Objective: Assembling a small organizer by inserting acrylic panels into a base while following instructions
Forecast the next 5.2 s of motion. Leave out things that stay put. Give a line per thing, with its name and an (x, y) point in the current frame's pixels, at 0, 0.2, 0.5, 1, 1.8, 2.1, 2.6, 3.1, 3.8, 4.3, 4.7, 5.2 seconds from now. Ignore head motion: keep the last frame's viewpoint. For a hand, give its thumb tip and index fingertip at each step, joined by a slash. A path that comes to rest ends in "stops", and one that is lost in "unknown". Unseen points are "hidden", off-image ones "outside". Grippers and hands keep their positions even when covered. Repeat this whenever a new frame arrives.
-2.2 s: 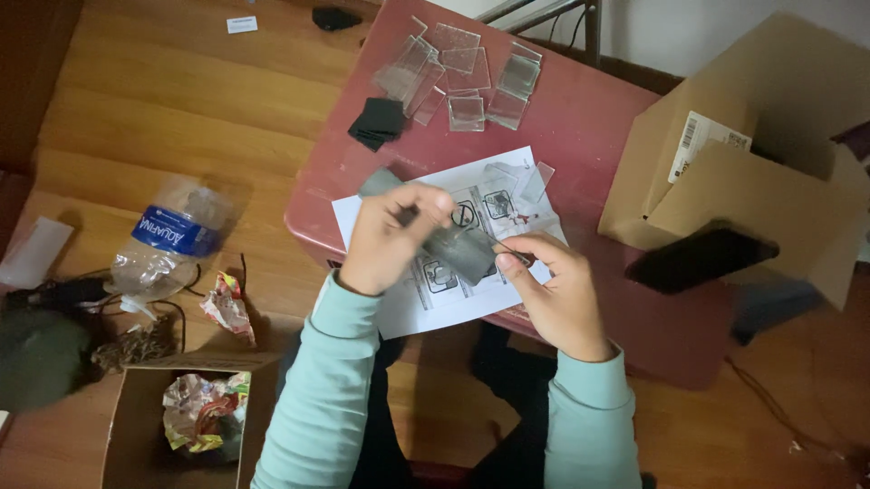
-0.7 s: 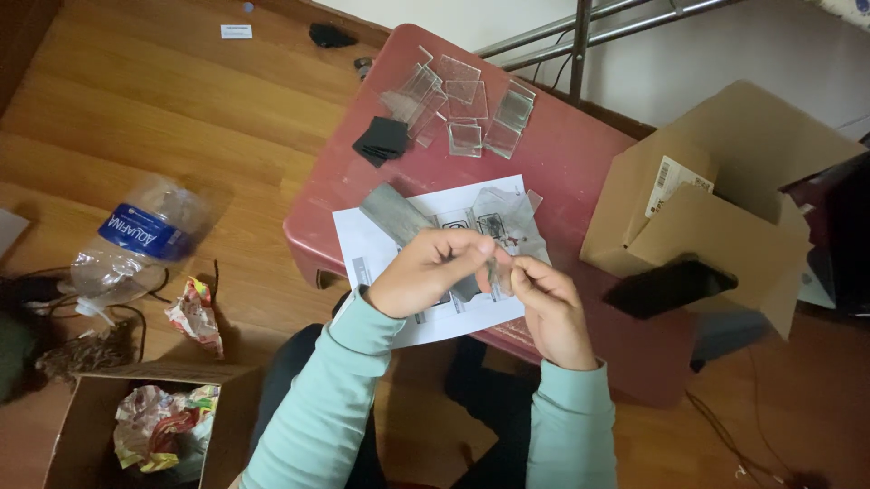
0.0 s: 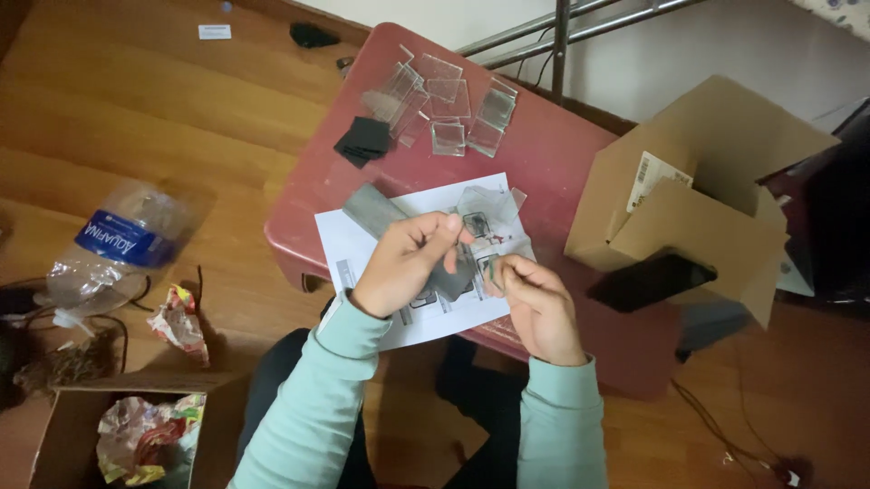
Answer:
grey rectangular sanding block: (408, 242) (408, 242) (408, 242) (408, 242) (408, 242) (408, 242) (404, 247) (417, 236) (464, 256) (455, 250) (457, 246) (483, 247)
clear rectangular acrylic panel: (493, 272) (526, 268) (551, 271) (506, 270) (582, 249) (608, 245) (596, 255) (590, 258) (564, 238) (493, 257) (492, 261) (518, 268)
left hand: (457, 219)/(473, 245) (465, 234)/(478, 218) (488, 252)/(490, 234) (501, 275)/(504, 239) (446, 216)/(468, 207) (413, 214)/(409, 164) (397, 264)/(392, 180) (422, 259)/(412, 206) (478, 280)/(453, 236) (454, 286)/(438, 218) (452, 283)/(432, 213) (498, 285)/(466, 212)
right hand: (505, 273)/(496, 277) (525, 273)/(520, 281) (537, 272)/(538, 280) (515, 274)/(510, 281) (592, 244)/(560, 258) (619, 240)/(599, 250) (610, 240)/(591, 255) (601, 242)/(585, 264) (559, 241)/(554, 226) (502, 268)/(483, 251) (504, 268)/(486, 254) (535, 268)/(526, 247)

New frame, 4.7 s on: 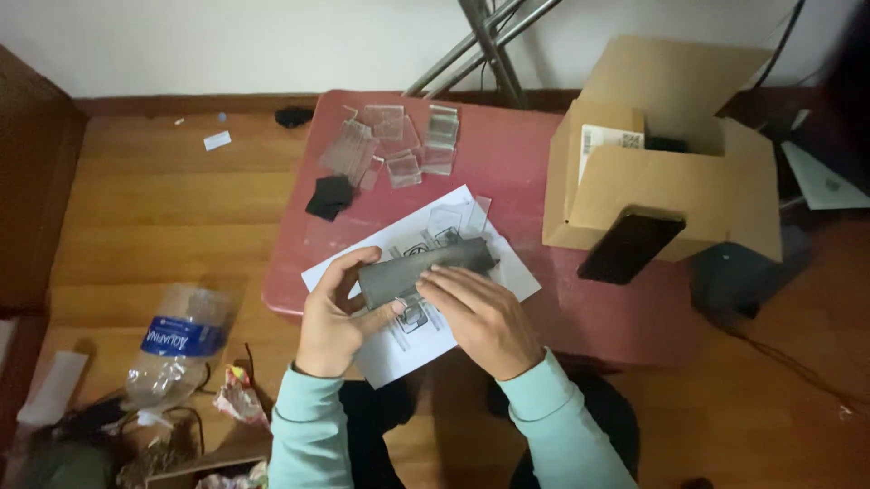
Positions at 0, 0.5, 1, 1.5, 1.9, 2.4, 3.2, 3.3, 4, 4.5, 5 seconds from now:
grey rectangular sanding block: (426, 273) (443, 270) stops
clear rectangular acrylic panel: (424, 285) (442, 287) (451, 278) (452, 280) (451, 279) (451, 275) (448, 279) (456, 272) (454, 273) (450, 275) (445, 287)
left hand: (409, 311)/(377, 253) (442, 305)/(395, 247) (439, 302)/(393, 250) (433, 303)/(397, 256) stops
right hand: (440, 288)/(415, 281) (462, 282)/(441, 266) (479, 280)/(453, 264) (474, 295)/(459, 269) (472, 295)/(458, 270) (471, 293)/(458, 268) (470, 291)/(456, 269) (478, 288)/(461, 264) (474, 291)/(461, 266) (473, 287)/(456, 268) (470, 296)/(454, 270)

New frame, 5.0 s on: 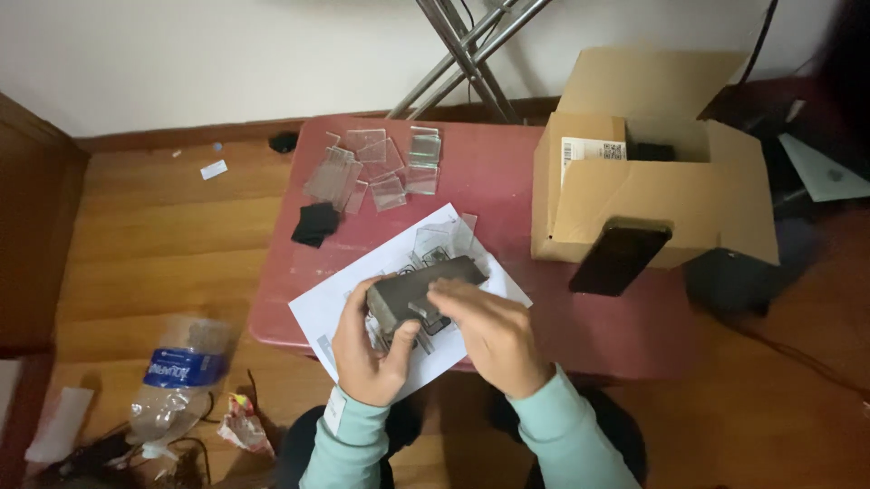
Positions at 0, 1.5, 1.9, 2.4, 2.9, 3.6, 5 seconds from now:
clear rectangular acrylic panel: (428, 310) (434, 299) (433, 299) (430, 303) (431, 309) (441, 291) (430, 308)

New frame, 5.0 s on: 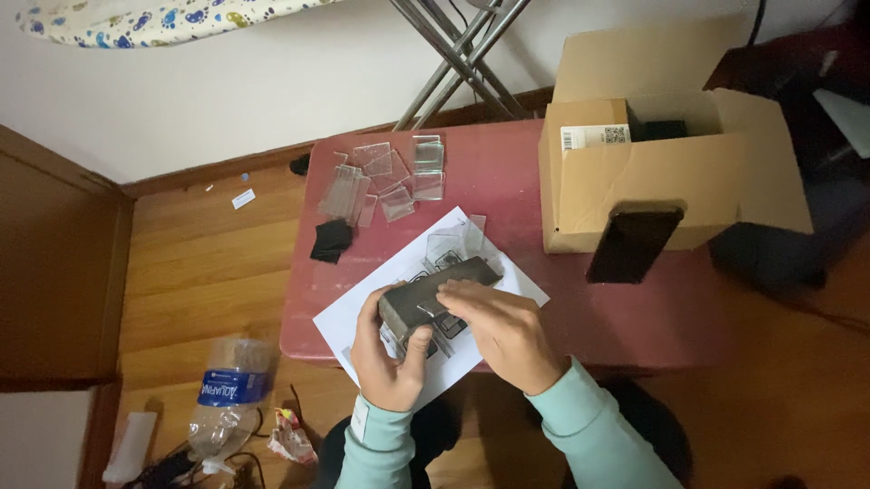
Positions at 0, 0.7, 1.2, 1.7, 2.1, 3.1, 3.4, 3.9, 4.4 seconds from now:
clear rectangular acrylic panel: (436, 312) (445, 293) (446, 291) (445, 294) (437, 307) (439, 302) (436, 313) (440, 302) (439, 304)

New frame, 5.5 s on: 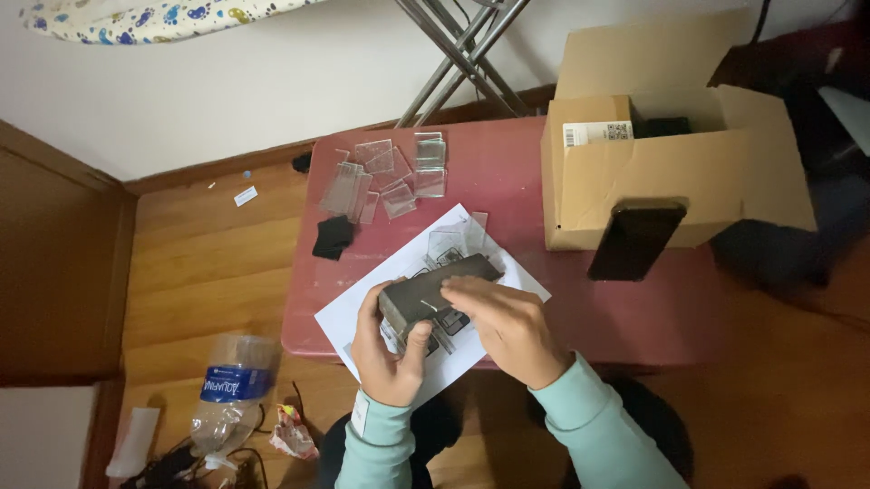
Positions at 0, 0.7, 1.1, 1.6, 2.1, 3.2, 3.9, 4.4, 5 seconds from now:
clear rectangular acrylic panel: (440, 307) (448, 287) (437, 311) (438, 304) (438, 307) (440, 303) (529, 244) (491, 268) (458, 295)
right hand: (467, 309)/(450, 287) (473, 303)/(454, 278) (467, 310)/(448, 290) (468, 308)/(450, 286) (465, 309)/(448, 287) (469, 308)/(451, 285) (543, 251)/(532, 235) (501, 275)/(488, 250) (475, 302)/(461, 278)

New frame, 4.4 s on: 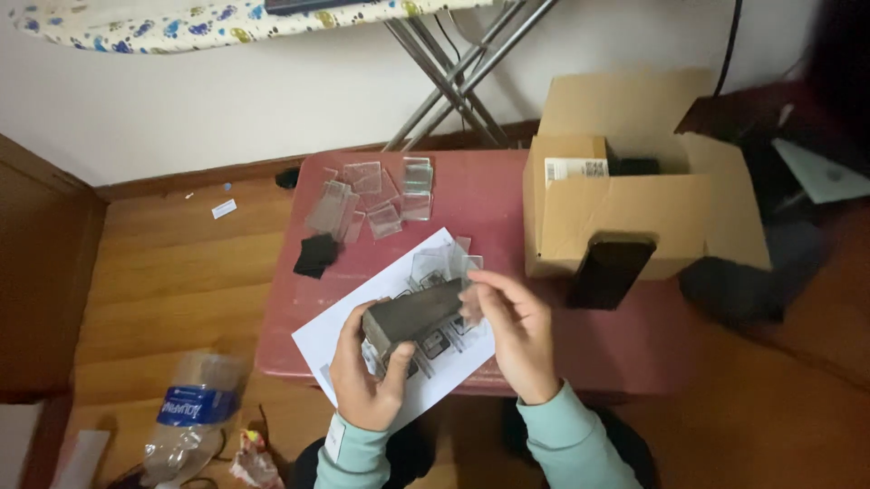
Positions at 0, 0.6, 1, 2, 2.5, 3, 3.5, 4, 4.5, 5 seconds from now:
clear rectangular acrylic panel: (472, 291) (439, 315) (436, 301) (431, 306) stops
right hand: (481, 297)/(470, 273) (455, 323)/(444, 299) (456, 321)/(442, 298) (452, 324)/(436, 300) stops

